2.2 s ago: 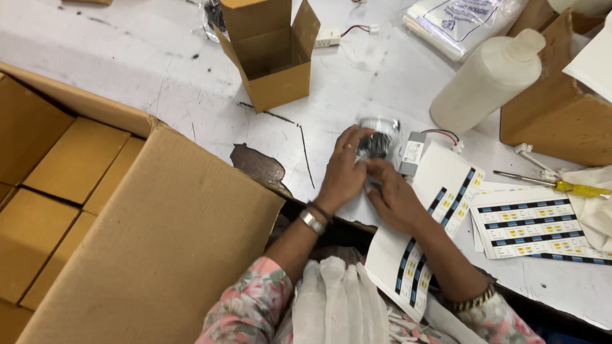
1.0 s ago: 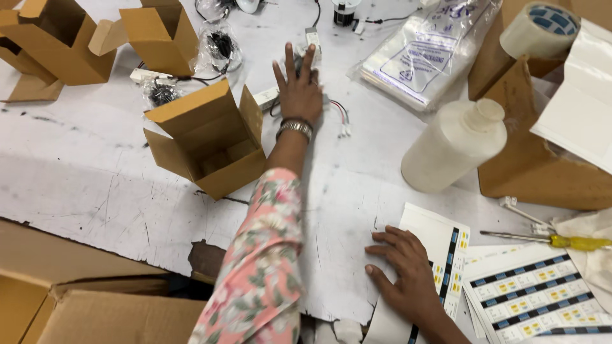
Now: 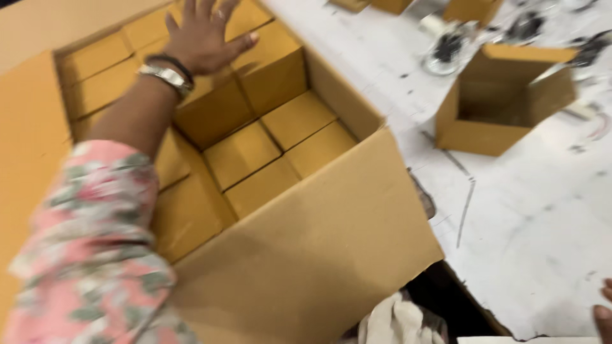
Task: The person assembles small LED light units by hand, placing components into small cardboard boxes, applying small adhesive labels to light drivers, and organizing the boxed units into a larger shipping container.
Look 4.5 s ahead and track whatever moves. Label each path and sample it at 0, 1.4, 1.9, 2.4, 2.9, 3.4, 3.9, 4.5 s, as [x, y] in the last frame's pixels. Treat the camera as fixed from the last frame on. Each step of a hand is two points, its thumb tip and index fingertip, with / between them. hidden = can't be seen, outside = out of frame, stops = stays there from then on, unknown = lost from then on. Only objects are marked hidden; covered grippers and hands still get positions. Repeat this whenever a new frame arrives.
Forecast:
small brown cardboard box: [206, 72] [534, 271] [528, 294] [528, 289] [570, 301] [541, 293] [551, 296] [539, 141]
bagged LED downlight with driver: hidden hidden hidden [577, 310] [577, 310] [562, 327] [524, 321] [596, 181]
left hand: [255, 45]/[232, 7] [499, 287]/[540, 252] [520, 296]/[548, 253] [476, 220]/[524, 208] [516, 299]/[511, 277] [451, 286]/[448, 281] [453, 283]/[472, 286] [492, 154]/[484, 149]
right hand: [566, 323]/[575, 318] [524, 333]/[532, 311] [517, 342]/[512, 321] outside/[552, 318] outside/[596, 310] [560, 310]/[563, 294] [512, 280]/[506, 257] outside

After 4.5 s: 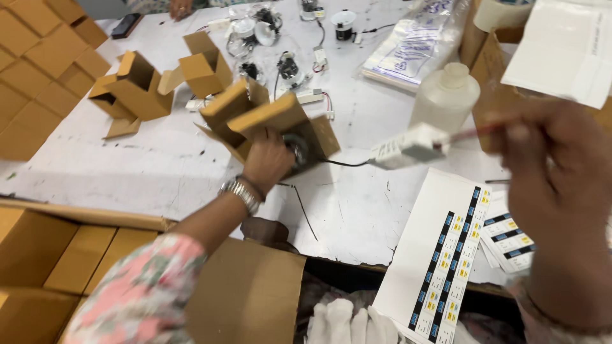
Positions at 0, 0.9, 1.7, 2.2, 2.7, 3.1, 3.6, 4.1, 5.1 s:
small brown cardboard box: [285, 136] [309, 138] [317, 139] [314, 142] [318, 140] [313, 146] stops
bagged LED downlight with driver: [295, 150] hidden [344, 168] [336, 164] [353, 172] stops
partly used label sheet: [435, 258] [435, 258] [435, 258] [435, 258] [435, 258] [435, 258] [435, 258] [485, 275] [471, 282]
left hand: [279, 158]/[273, 158] [334, 165]/[327, 156] [328, 165]/[332, 154] [332, 180]/[328, 149] [329, 169]/[325, 157] [357, 218]/[343, 206] [462, 245]/[458, 215] [465, 235]/[471, 195] [461, 230]/[465, 215]
right hand: [510, 124]/[494, 125] [330, 173]/[322, 149] [356, 180]/[356, 176] [366, 175]/[368, 177] [368, 191]/[365, 184] [429, 192]/[424, 179] [467, 237]/[472, 213] [492, 229]/[495, 209] [489, 252]/[493, 247]

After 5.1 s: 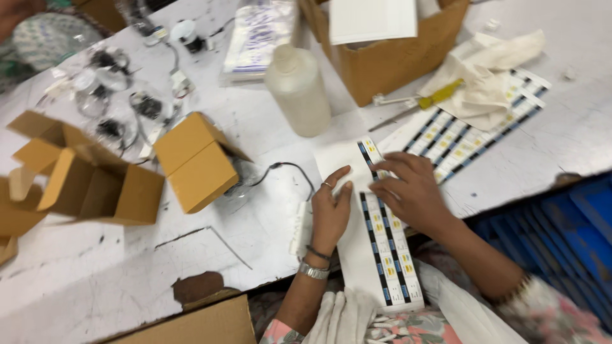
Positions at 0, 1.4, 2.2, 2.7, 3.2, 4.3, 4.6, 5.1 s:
bagged LED downlight with driver: [239, 182] [230, 178] [247, 203] [248, 209] [257, 199] [260, 198] stops
small adhesive label: [368, 182] [247, 160] [223, 173] [207, 182] [318, 234] [291, 230] stops
partly used label sheet: [371, 225] [378, 204] stops
left hand: [351, 182]/[350, 167] [250, 191]/[248, 184] [268, 232]/[269, 220] [288, 243]/[285, 229] [290, 240]/[281, 222] [273, 238]/[282, 220] [272, 234]/[281, 221] [278, 232]/[282, 221]
right hand: [375, 191]/[375, 186] [269, 203]/[265, 157] [280, 237]/[276, 190] [258, 228]/[232, 182] [313, 225]/[314, 227] [301, 222]/[305, 220] stops

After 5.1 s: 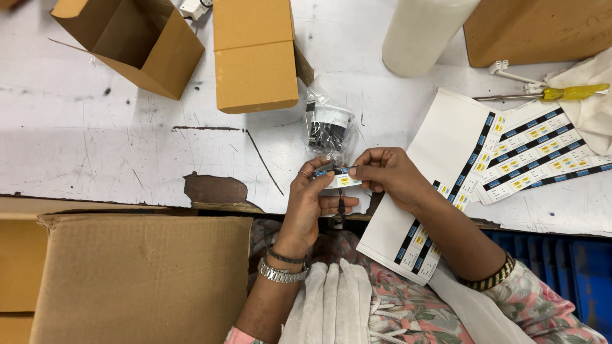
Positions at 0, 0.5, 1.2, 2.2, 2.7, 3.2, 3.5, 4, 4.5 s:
small adhesive label: [338, 178] [336, 177] [349, 177] [351, 179] [351, 175] [352, 179] [352, 181] [357, 183] [357, 180]
left hand: [329, 172]/[331, 161] [328, 176]/[329, 158] [339, 178]/[335, 173] [344, 170]/[351, 179] [353, 177]/[354, 177] [353, 181]/[356, 178] [353, 184]/[358, 177] [350, 176]/[361, 179] [357, 181]/[360, 173]
right hand: [352, 173]/[355, 172] [352, 173]/[354, 172] [351, 172]/[354, 171] [358, 173]/[356, 172] [358, 175]/[355, 168] [351, 151]/[347, 145] [359, 128]/[355, 123] [389, 148]/[392, 137] [362, 189]/[358, 165]

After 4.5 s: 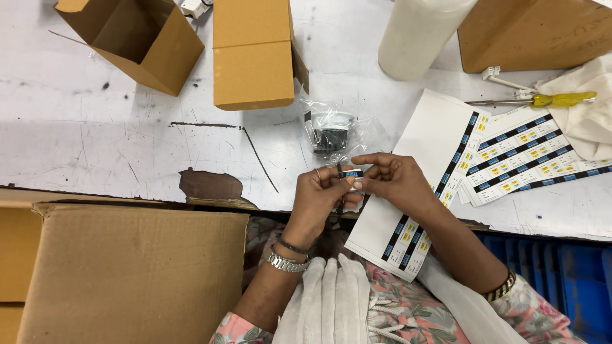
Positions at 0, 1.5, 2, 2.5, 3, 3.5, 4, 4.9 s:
bagged LED downlight with driver: [331, 131] hidden outside outside stops
small brown cardboard box: hidden hidden hidden outside outside [295, 156] [298, 165] [288, 169]
right hand: [357, 186]/[354, 163] [369, 177]/[363, 170] [381, 168]/[375, 161] [364, 150]/[367, 144] [362, 166]/[361, 159] [327, 202]/[318, 172] [332, 208]/[319, 196] [342, 198]/[320, 164]

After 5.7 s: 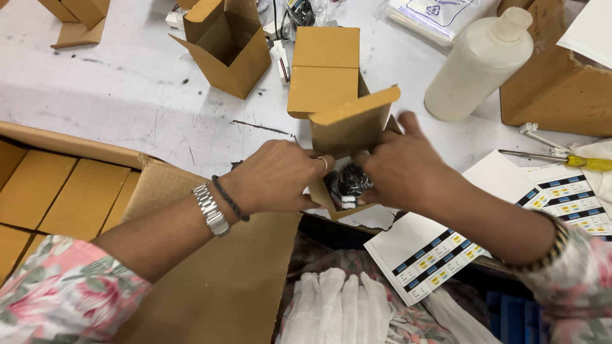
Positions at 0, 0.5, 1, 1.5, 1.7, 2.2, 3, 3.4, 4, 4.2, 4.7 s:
small brown cardboard box: [325, 69] [325, 69] [325, 69] [325, 69] [325, 69] [328, 69] [202, 91] [147, 52] [119, 34] stops
small brown cardboard box: [352, 167] [351, 158] [240, 127] [177, 49] [130, 38] [83, 38] stops
bagged LED downlight with driver: [352, 182] [360, 163] [519, 130] [429, 156] [425, 165] [410, 171] [412, 173] [417, 198] [408, 177] [400, 159] [372, 139]
left hand: [313, 204]/[319, 172] [305, 178]/[320, 157] [228, 108]/[223, 114] [154, 66]/[148, 72] [115, 62]/[104, 60] [338, 102]/[352, 65] [228, 139]/[237, 112] [184, 75]/[182, 55] outside [387, 93]/[390, 80] [364, 157]/[350, 135]
right hand: [368, 200]/[367, 165] [379, 179]/[362, 140] [532, 148]/[499, 105] [449, 171]/[430, 153] [438, 177]/[428, 151] [426, 184]/[424, 149] [424, 185]/[422, 153] [425, 199]/[434, 167] [419, 191]/[420, 161] [411, 174]/[416, 148] [388, 169]/[391, 113]

